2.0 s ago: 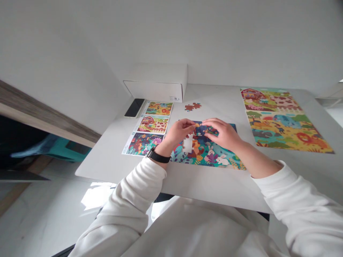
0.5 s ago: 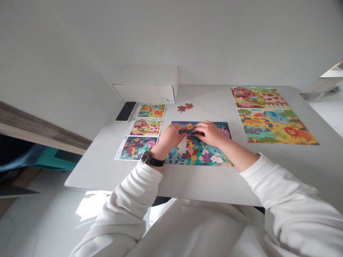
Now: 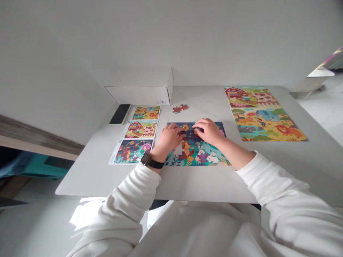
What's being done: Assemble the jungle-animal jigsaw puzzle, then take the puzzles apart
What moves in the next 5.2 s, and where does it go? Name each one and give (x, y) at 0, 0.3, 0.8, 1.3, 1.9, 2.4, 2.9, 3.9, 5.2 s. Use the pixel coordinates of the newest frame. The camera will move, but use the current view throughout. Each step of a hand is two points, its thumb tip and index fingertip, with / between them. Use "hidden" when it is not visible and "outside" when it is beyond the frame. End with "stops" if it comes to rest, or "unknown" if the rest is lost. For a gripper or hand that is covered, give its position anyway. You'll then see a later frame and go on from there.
brown jigsaw piece: (177, 110) (177, 110) (177, 110) (177, 110) (177, 110) (177, 110) (177, 110) (176, 110) (197, 118)
left hand: (183, 135)/(184, 130) (183, 135)/(184, 130) (183, 135)/(184, 130) (182, 135)/(183, 130) (182, 137)/(186, 135) (185, 138)/(186, 134) (164, 118)/(166, 116) (149, 108)/(161, 118) (167, 115)/(166, 119)
right hand: (196, 129)/(191, 129) (196, 132)/(190, 134) (196, 133)/(190, 135) (196, 135)/(189, 136) (196, 137)/(189, 137) (196, 135)/(190, 136) (207, 123)/(201, 121) (176, 114)/(176, 109) (199, 121)/(204, 120)

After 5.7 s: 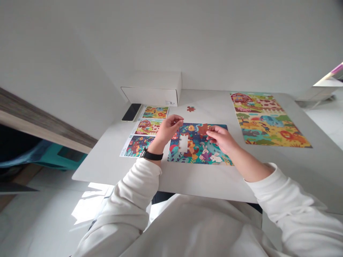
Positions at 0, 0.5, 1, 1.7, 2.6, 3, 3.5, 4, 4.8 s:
brown jigsaw piece: (203, 130) (202, 131) (198, 135) (183, 135) (184, 138) (184, 138) (185, 139) (184, 139) (195, 139)
left hand: (184, 121)/(182, 122) (186, 121)/(183, 124) (193, 131)/(192, 130) (179, 134)/(179, 132) (179, 136)/(179, 134) (180, 142)/(182, 135) (180, 142)/(182, 137) (180, 143)/(181, 137) (189, 140)/(194, 135)
right hand: (205, 133)/(207, 132) (203, 134)/(206, 133) (201, 137)/(203, 136) (202, 135)/(201, 134) (201, 137)/(200, 136) (201, 138)/(200, 137) (200, 139)/(199, 138) (200, 139)/(199, 139) (199, 141)/(198, 136)

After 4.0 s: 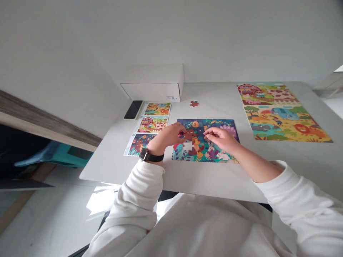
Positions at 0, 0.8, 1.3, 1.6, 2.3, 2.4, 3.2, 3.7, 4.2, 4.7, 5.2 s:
brown jigsaw piece: (189, 136) (200, 137) (200, 136) (201, 137) (202, 139) (202, 138) (194, 139) (189, 140) (188, 144) stops
left hand: (184, 140)/(185, 134) (194, 137)/(198, 131) (192, 134)/(195, 134) (192, 135)/(196, 135) (197, 135)/(198, 133) (198, 136)/(198, 134) (195, 135)/(191, 137) (188, 137)/(186, 139) (185, 132)/(181, 136) (185, 139)/(182, 138) (183, 146)/(183, 139)
right hand: (205, 136)/(204, 135) (204, 138)/(203, 133) (205, 135)/(203, 133) (204, 137)/(202, 133) (205, 136)/(201, 134) (205, 135)/(201, 134) (200, 139)/(199, 136) (195, 146)/(191, 141) (195, 147)/(189, 145) (193, 148)/(187, 146) (197, 144)/(190, 145)

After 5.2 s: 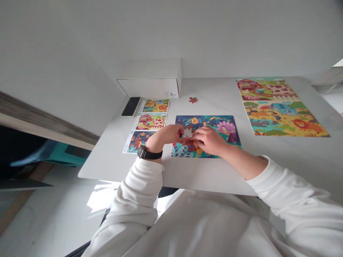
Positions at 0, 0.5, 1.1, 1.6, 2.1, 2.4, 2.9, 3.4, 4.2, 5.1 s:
brown jigsaw piece with teal tip: (193, 100) (193, 100) (193, 100) (193, 100) (193, 100) (193, 99) (194, 98) (209, 117) (199, 121) (197, 120)
left hand: (183, 142)/(182, 135) (183, 141)/(182, 136) (184, 139)/(182, 136) (183, 127)/(179, 129) (177, 114)/(177, 116) (177, 114)/(177, 116) (178, 114)/(178, 118) (191, 120)/(190, 116) (194, 128)/(194, 115) (193, 126)/(192, 116)
right hand: (197, 141)/(189, 141) (195, 142)/(189, 145) (195, 143)/(187, 145) (204, 130)/(197, 130) (206, 104)/(204, 100) (194, 102)/(195, 98) (197, 100)/(197, 97) (209, 117)/(213, 114) (200, 118)/(202, 116) (199, 122)/(201, 118)

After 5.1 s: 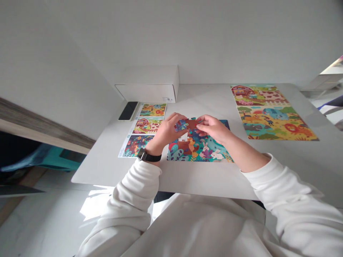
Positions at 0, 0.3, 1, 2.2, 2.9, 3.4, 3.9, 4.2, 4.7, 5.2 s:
brown jigsaw piece with teal tip: (192, 124) (196, 124) (190, 128) (182, 136) (182, 136) (182, 136) (183, 136) (183, 136) hidden hidden
left hand: (188, 130)/(187, 121) (189, 130)/(187, 126) (188, 134)/(189, 123) (174, 130)/(172, 126) (178, 133)/(177, 128) (178, 134)/(177, 128) (178, 134)/(179, 126) (181, 138)/(182, 128) (183, 141)/(183, 128) (183, 143)/(183, 130)
right hand: (194, 127)/(196, 122) (197, 121)/(200, 120) (195, 129)/(195, 124) (187, 139)/(184, 138) (185, 140)/(183, 139) (189, 139)/(185, 139) (188, 141)/(185, 140) (192, 138)/(189, 137) (237, 129)/(238, 120) (249, 132)/(255, 123)

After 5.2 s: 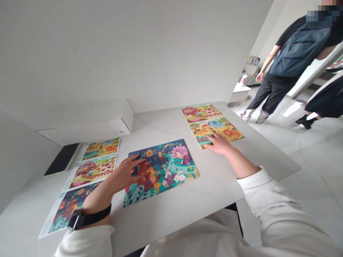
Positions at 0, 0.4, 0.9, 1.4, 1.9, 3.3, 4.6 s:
dark blue forest-animal jigsaw puzzle: (160, 169) (160, 169) (160, 169) (160, 169) (160, 169) (170, 142) (172, 142)
left hand: (145, 177)/(145, 160) (145, 177)/(145, 161) (145, 178)/(144, 160) (145, 186)/(147, 162) (148, 185)/(149, 162) (160, 160)/(159, 150) (161, 159)/(161, 151)
right hand: (204, 144)/(207, 135) (203, 143)/(206, 135) (200, 141)/(197, 135) (185, 151)/(183, 147) (195, 143)/(192, 143) (189, 152)/(183, 145) (201, 137)/(202, 132)

